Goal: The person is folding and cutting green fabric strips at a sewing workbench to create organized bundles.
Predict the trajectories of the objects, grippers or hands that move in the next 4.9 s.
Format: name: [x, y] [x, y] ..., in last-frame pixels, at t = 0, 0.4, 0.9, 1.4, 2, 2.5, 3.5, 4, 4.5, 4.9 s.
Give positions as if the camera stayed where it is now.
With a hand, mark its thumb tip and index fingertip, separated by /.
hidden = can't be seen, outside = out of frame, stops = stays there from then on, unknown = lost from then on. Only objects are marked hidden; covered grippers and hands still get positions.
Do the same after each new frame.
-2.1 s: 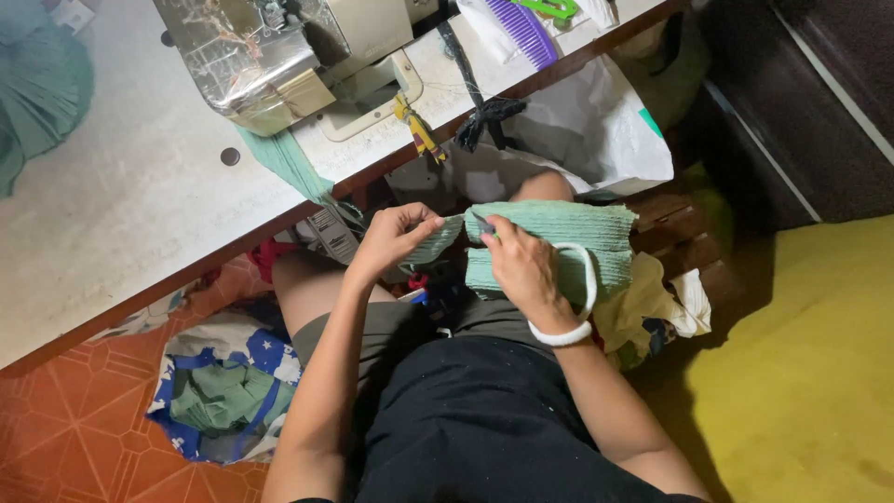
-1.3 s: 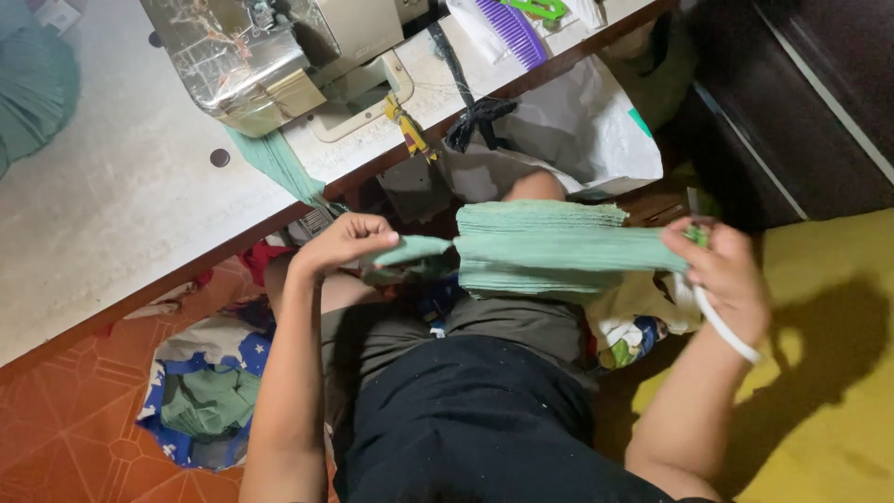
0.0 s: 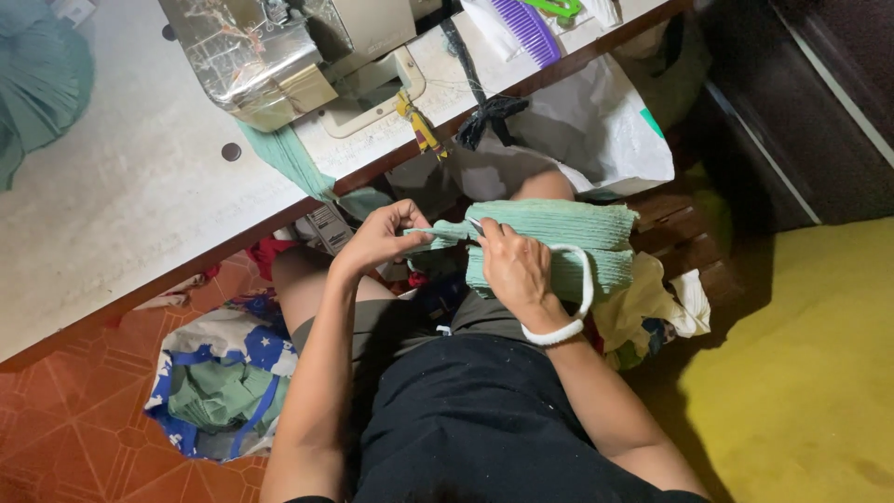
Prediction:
green thread snips: [478, 228] [501, 239] [763, 287] [661, 257] [671, 251] [479, 260] [648, 241] [668, 225] [627, 220] [481, 228]
chain of green fabric strips: [441, 233] [456, 245] [576, 288] [543, 269] [438, 249] [441, 252] [514, 261] [523, 237] [433, 226] [436, 232]
left hand: [428, 240]/[427, 232] [452, 250]/[450, 239] [410, 273]/[383, 295] [422, 250]/[420, 255] [427, 244]/[427, 238] [431, 246]/[432, 238] [415, 251]/[423, 280] [408, 218]/[403, 226] [423, 212]/[418, 219] [429, 218]/[425, 226]
right hand: [480, 241]/[484, 227] [470, 247]/[478, 235] [728, 296]/[752, 331] [643, 266]/[649, 269] [633, 247]/[680, 232] [480, 280]/[490, 257] [611, 228]/[608, 231] [641, 224]/[646, 228] [598, 202]/[627, 189] [484, 240]/[490, 218]

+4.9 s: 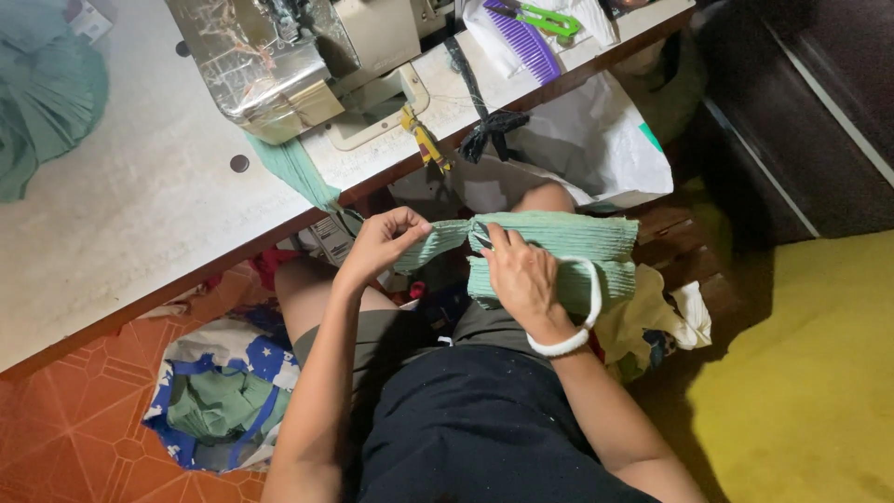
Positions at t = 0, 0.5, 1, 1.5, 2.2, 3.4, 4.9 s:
green thread snips: [482, 238] [485, 238] [479, 234] [551, 233] [654, 232] [515, 266] [648, 262]
chain of green fabric strips: [437, 242] [436, 249] [427, 252] [504, 281] [527, 238] [465, 279] [532, 276]
left hand: [430, 228]/[426, 236] [432, 235]/[428, 242] [432, 235]/[430, 242] [478, 283]/[475, 286] [424, 219]/[415, 229] [481, 259]/[477, 264] [425, 254]/[422, 259]
right hand: [484, 250]/[490, 228] [486, 251]/[494, 229] [480, 249]/[485, 236] [536, 288]/[535, 273] [629, 231]/[641, 238] [480, 295]/[487, 231] [629, 270]/[631, 269]

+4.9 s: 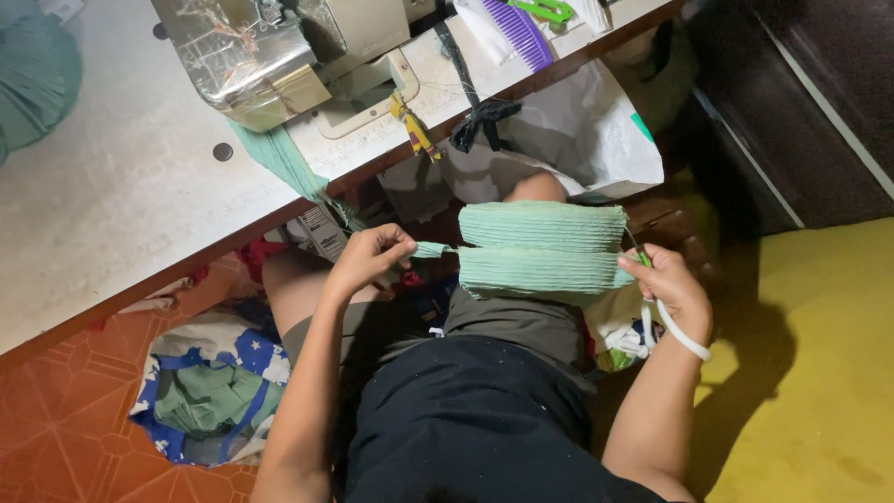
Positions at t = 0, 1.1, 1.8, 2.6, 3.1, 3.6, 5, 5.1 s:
green thread snips: [640, 253] [492, 259] [555, 262] [709, 245] [705, 239] [655, 233] [517, 256] [581, 247]
chain of green fabric strips: [524, 268] [432, 253] [487, 272] [540, 233] [540, 243] [533, 227] [484, 261] [513, 263]
left hand: [416, 247]/[412, 251] [424, 256]/[421, 260] [445, 273]/[456, 290] [418, 243]/[389, 241] [406, 242]/[397, 246] [427, 216]/[424, 212] [486, 282]/[470, 268] [473, 283]/[454, 278]
right hand: [621, 261]/[623, 260] [485, 271]/[492, 260] [530, 258]/[527, 257] [679, 235]/[675, 225] [675, 233]/[680, 235] [642, 223]/[645, 231] [476, 265]/[485, 253] [538, 256]/[556, 258]

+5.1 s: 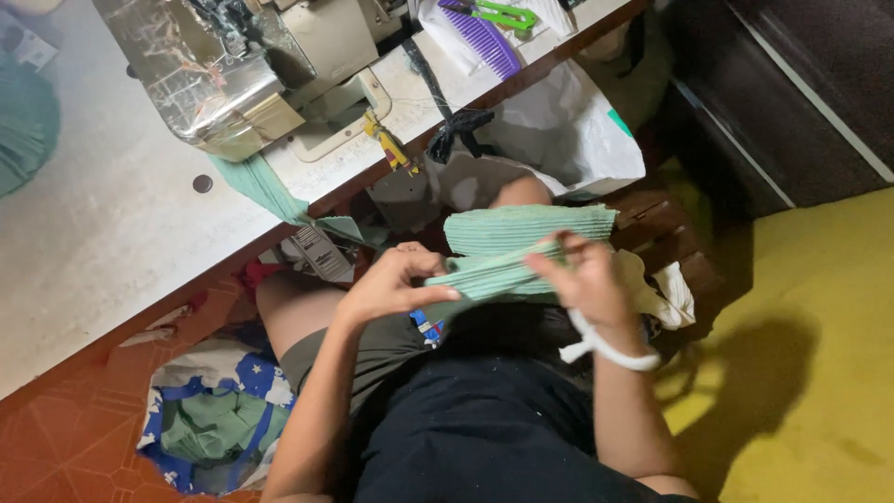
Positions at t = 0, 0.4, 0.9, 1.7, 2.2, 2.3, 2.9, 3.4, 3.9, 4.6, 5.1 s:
green thread snips: [562, 251] [652, 218] [627, 218] [467, 240] [615, 270] [674, 276] [632, 256] [482, 273] [482, 261] [704, 229] [636, 227]
chain of green fabric strips: [496, 272] [514, 241] [420, 239] [420, 251] [512, 297] [531, 299] [516, 273] [420, 270] [423, 274] [528, 251] [509, 236]
left hand: [457, 296]/[438, 291] [390, 241]/[382, 256] [417, 236]/[413, 235] [422, 250]/[419, 249] [444, 299]/[431, 304] [408, 295]/[395, 317] [401, 270]/[395, 276] [409, 275]/[408, 279] [411, 283]/[412, 283] [392, 278]/[383, 295] [382, 248]/[379, 241]
right hand: [520, 264]/[539, 263] [627, 221]/[635, 229] [594, 206]/[632, 192] [468, 250]/[475, 241] [579, 297]/[581, 281] [650, 290]/[643, 284] [610, 264]/[617, 262] [475, 291]/[479, 266] [468, 275]/[477, 255] [665, 224]/[681, 225] [615, 224]/[622, 231]

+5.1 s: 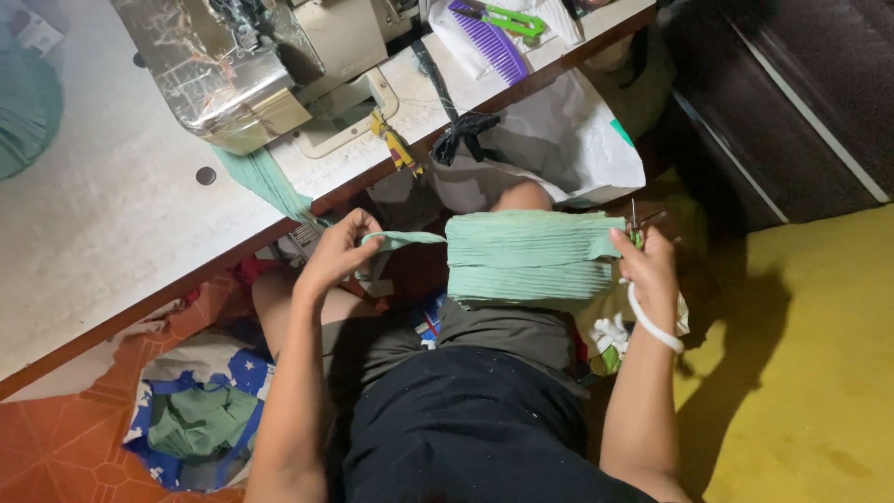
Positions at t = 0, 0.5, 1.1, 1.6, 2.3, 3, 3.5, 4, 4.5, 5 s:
green thread snips: [636, 233] [637, 234] [558, 232] [460, 239] [502, 243] [465, 239] [510, 272] [652, 247] [653, 230] [645, 233]
chain of green fabric strips: [510, 238] [513, 232] [419, 242] [421, 251] [434, 255] [421, 253] [463, 284] [524, 269] [519, 236] [513, 239]
left hand: [382, 246]/[379, 239] [394, 244]/[397, 234] [411, 233]/[410, 230] [419, 239]/[419, 237] [432, 242]/[431, 240] [418, 242]/[417, 239] [476, 281]/[476, 277] [425, 266]/[416, 272] [406, 222]/[391, 232] [380, 236]/[372, 242]
right hand: [615, 230]/[621, 237] [617, 227]/[624, 238] [540, 234]/[559, 213] [460, 254]/[468, 236] [477, 249]/[499, 221] [465, 251]/[478, 247] [476, 296]/[479, 276] [614, 256]/[632, 250] [622, 225]/[632, 230] [622, 231]/[622, 223]

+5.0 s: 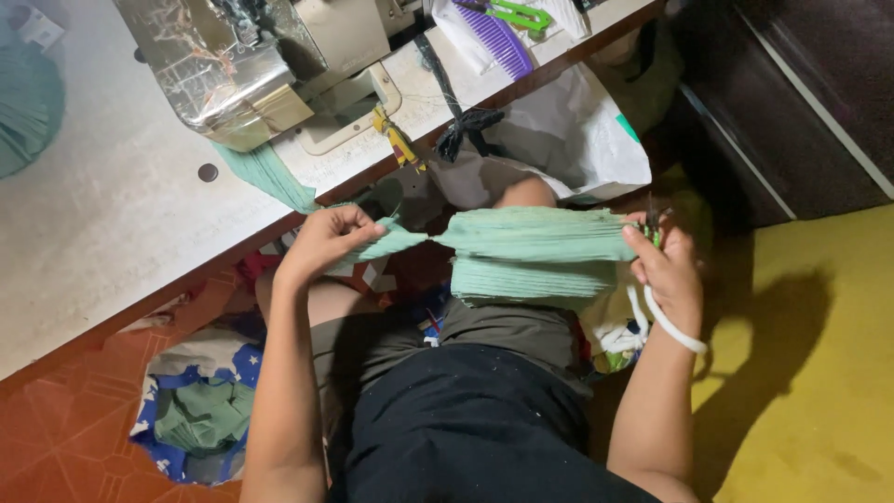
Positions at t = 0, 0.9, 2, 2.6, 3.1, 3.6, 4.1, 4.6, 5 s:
green thread snips: [651, 231] [496, 232] [649, 274] [640, 251] [643, 253] [637, 240] [466, 268] [456, 292] [445, 321]
chain of green fabric strips: [517, 236] [414, 245] [521, 296] [517, 273] [517, 275] [425, 271] [430, 273] [416, 298] [276, 342]
left hand: [383, 232]/[375, 239] [417, 228]/[411, 232] [433, 295]/[428, 301] [418, 275]/[411, 286] [405, 283]/[399, 281] [425, 272]/[416, 271] [426, 275]/[421, 272] [431, 305]/[424, 295] [114, 358]/[122, 344]
right hand: [627, 228]/[628, 220] [494, 245]/[498, 220] [621, 282]/[613, 274] [615, 256]/[621, 254] [620, 259]/[623, 256] [601, 233]/[636, 222] [471, 283]/[475, 265] [425, 315]/[430, 283] [418, 342]/[435, 337]

